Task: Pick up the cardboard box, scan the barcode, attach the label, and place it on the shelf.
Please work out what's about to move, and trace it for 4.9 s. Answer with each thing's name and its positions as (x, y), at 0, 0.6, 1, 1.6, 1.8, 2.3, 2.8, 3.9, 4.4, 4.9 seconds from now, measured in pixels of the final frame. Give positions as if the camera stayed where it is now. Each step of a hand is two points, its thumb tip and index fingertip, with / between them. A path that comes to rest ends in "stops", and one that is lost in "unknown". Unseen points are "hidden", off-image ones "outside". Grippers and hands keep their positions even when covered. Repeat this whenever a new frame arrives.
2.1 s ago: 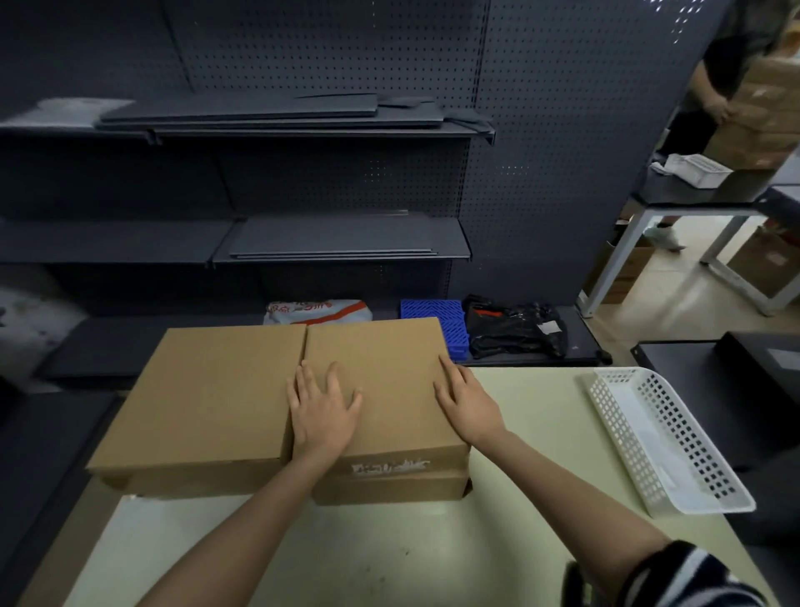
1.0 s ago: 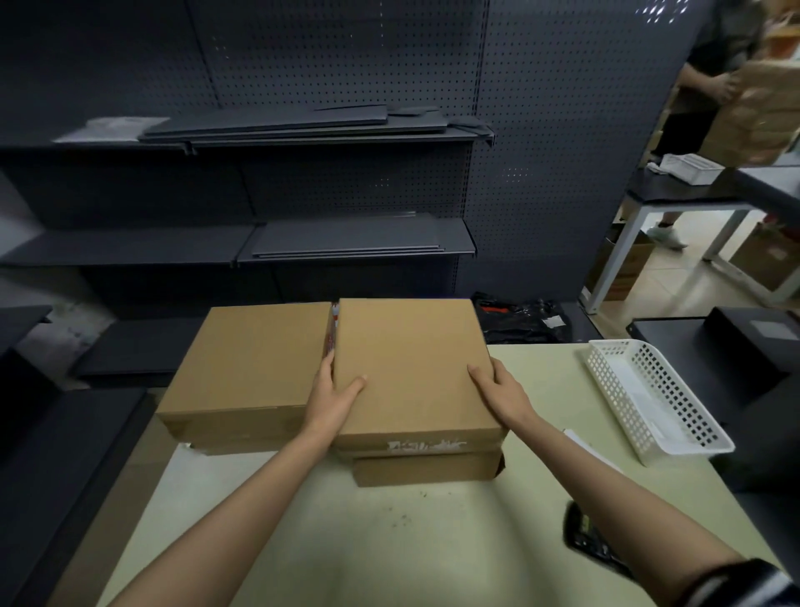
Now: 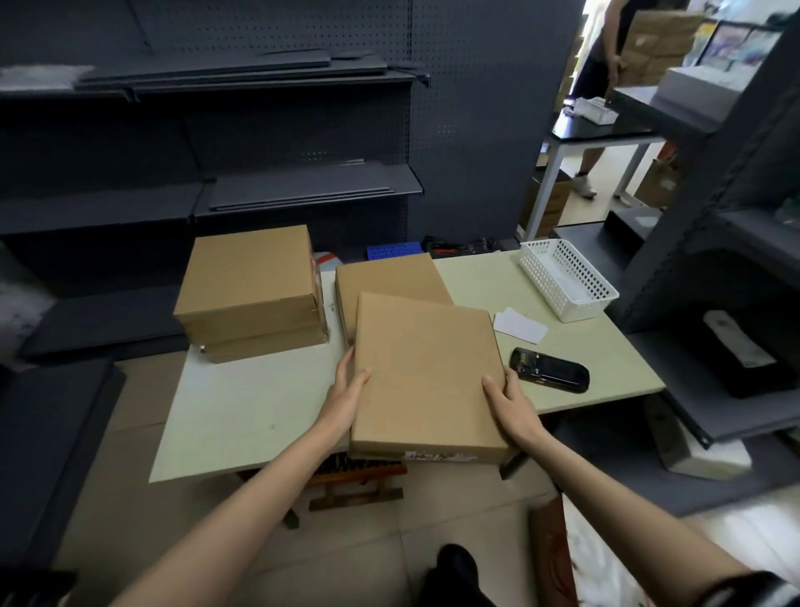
cardboard box with shipping label: (428, 378) (406, 357) (379, 355) (375, 363) (410, 358) (450, 372) (434, 374) (437, 364) (448, 366) (457, 366)
left hand: (366, 362)/(352, 345) (354, 344)/(339, 332) (341, 323)/(319, 315) (374, 327)/(336, 307) (398, 337)/(378, 321) (411, 379)/(406, 375) (411, 393)/(365, 369) (417, 379)/(367, 361) (432, 373)/(387, 368) (438, 371)/(396, 366)
right hand: (485, 376)/(498, 364) (450, 360)/(461, 348) (420, 360)/(428, 344) (384, 308)/(395, 297) (420, 316)/(426, 308) (485, 329)/(494, 331) (482, 345)/(490, 339) (475, 350)/(479, 336) (525, 353)/(518, 346) (540, 371)/(542, 353)

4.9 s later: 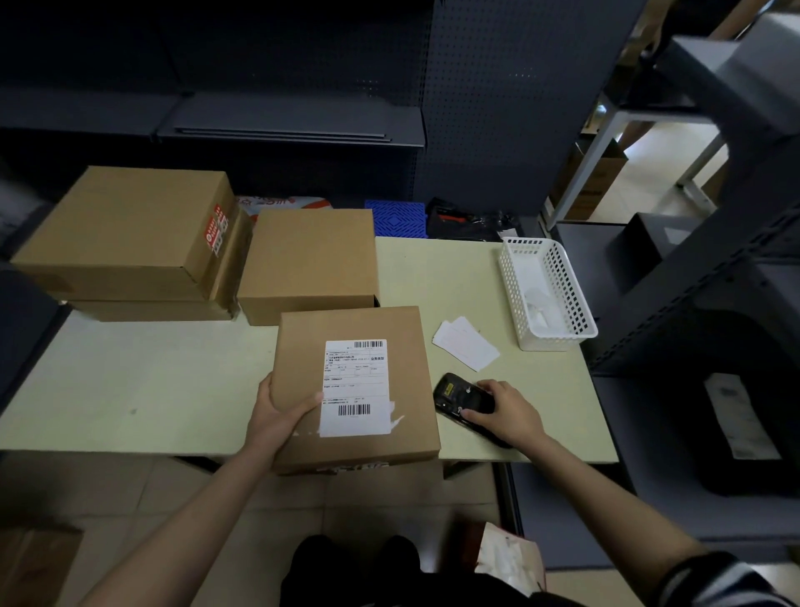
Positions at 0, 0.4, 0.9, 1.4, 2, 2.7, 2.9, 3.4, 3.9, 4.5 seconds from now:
cardboard box with shipping label: (355, 388) (354, 390) (354, 380) (289, 364) (254, 370) (249, 369) (246, 370) (237, 374) (288, 409) (334, 386)
black handheld barcode scanner: (476, 408) (468, 403) (468, 401) (452, 391) (414, 423) (377, 464) (369, 465) (373, 465) (433, 419) (466, 404)
left hand: (322, 394)/(283, 373) (316, 399)/(294, 391) (306, 384)/(283, 367) (244, 371)/(212, 336) (222, 381)/(173, 329) (216, 380)/(166, 330) (214, 382)/(163, 332) (210, 385)/(161, 333) (243, 407)/(220, 372) (286, 386)/(260, 372)
right hand: (461, 412)/(477, 387) (457, 425)/(478, 386) (452, 423)/(477, 390) (425, 406)/(463, 375) (369, 434)/(411, 436) (326, 484)/(369, 470) (315, 489)/(358, 471) (319, 490)/(362, 468) (395, 444)/(437, 408) (448, 422)/(478, 394)

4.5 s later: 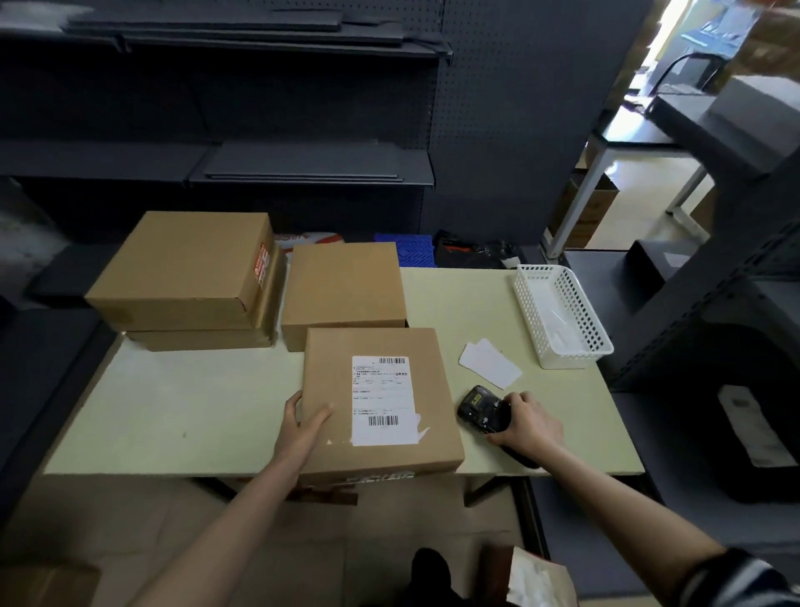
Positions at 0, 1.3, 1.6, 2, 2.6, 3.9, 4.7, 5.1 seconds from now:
cardboard box with shipping label: (379, 403) (394, 397) stops
white adhesive label: (492, 363) (484, 359) (485, 358) (486, 337) (396, 321) (370, 343) (373, 351) (375, 355)
left hand: (335, 403)/(307, 393) (358, 396)/(312, 380) (359, 395)/(313, 379) (357, 398)/(312, 380) (377, 319)/(379, 323) (368, 332)/(366, 337) (385, 335)/(382, 331) (386, 344)/(387, 337)
right hand: (483, 435)/(508, 408) (491, 373)/(498, 357) (500, 357)/(505, 365) (494, 340)/(498, 350) (403, 328)/(400, 336) (403, 324)/(401, 326) (390, 338)/(386, 342) (387, 340)/(383, 344)

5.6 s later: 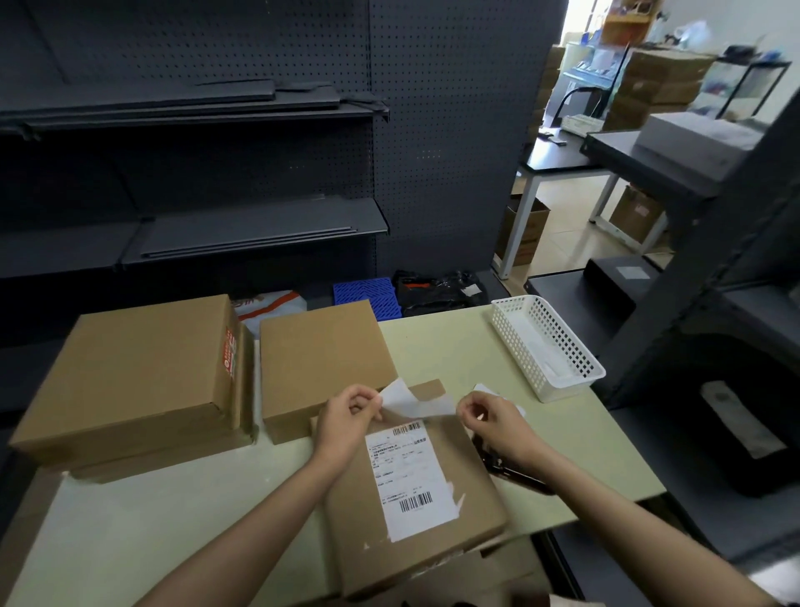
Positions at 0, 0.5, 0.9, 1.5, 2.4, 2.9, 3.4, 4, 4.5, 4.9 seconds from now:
white adhesive label: (395, 397) (425, 360) (494, 365) (502, 372) (419, 407) (385, 409) stops
translucent label backing sheet: (432, 407) (531, 426) (573, 363) (566, 356) hidden hidden hidden hidden hidden hidden
left hand: (377, 400)/(380, 403) (414, 373)/(415, 373) (478, 388)/(485, 377) (484, 388)/(490, 382) (399, 414)/(399, 405) (363, 405)/(364, 407) (368, 401)/(366, 407) (364, 429)/(364, 404) (361, 432)/(362, 408) (331, 453)/(304, 434)
right hand: (462, 415)/(459, 419) (550, 410)/(547, 414) (591, 362)/(590, 366) (577, 343)/(584, 351) (424, 392)/(436, 392) (399, 398)/(423, 399) (395, 400)/(411, 395) (402, 414)/(394, 387) (403, 420)/(394, 392) (444, 408)/(451, 384)

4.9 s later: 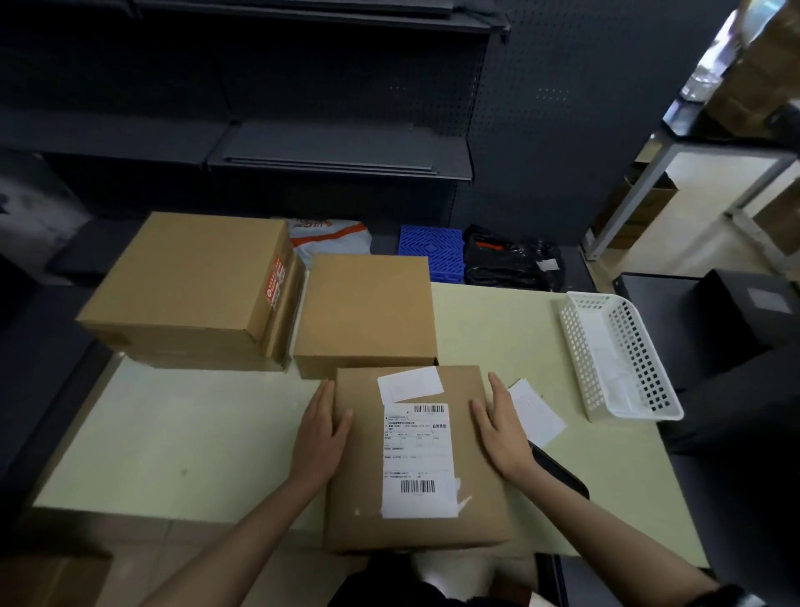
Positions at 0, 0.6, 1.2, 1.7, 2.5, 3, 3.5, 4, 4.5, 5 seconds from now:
cardboard box with shipping label: (415, 457) (406, 479) (236, 548) outside hidden outside outside outside outside outside
white adhesive label: (410, 384) (391, 396) (183, 418) outside outside outside outside outside hidden hidden
left hand: (348, 409)/(328, 381) (325, 456)/(322, 445) (79, 576)/(63, 511) outside unknown
right hand: (474, 400)/(490, 375) (467, 413)/(462, 401) (310, 377)/(306, 344) outside unknown

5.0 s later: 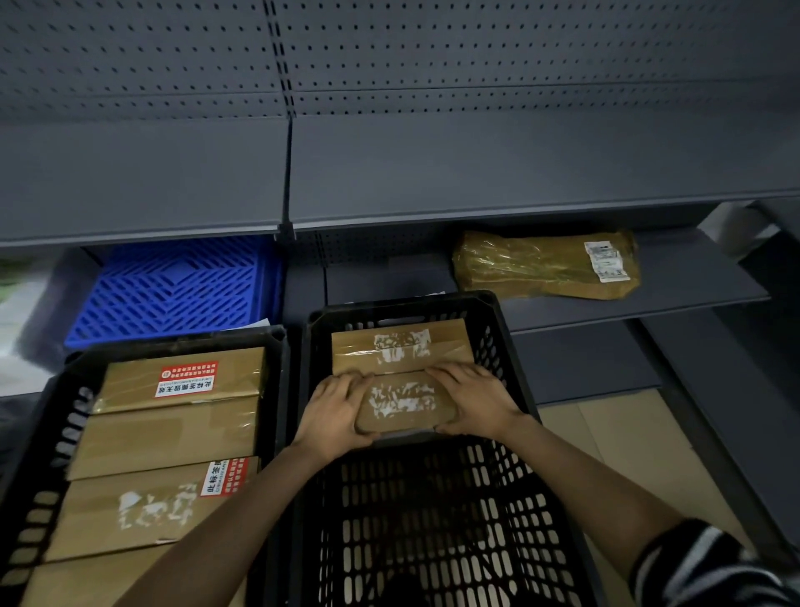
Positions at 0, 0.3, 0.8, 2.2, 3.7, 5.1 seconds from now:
left hand: (378, 444)/(371, 378) (382, 444)/(385, 387) (404, 470)/(428, 425) outside outside unknown
right hand: (432, 426)/(427, 361) (440, 425)/(432, 365) (487, 440)/(476, 393) unknown

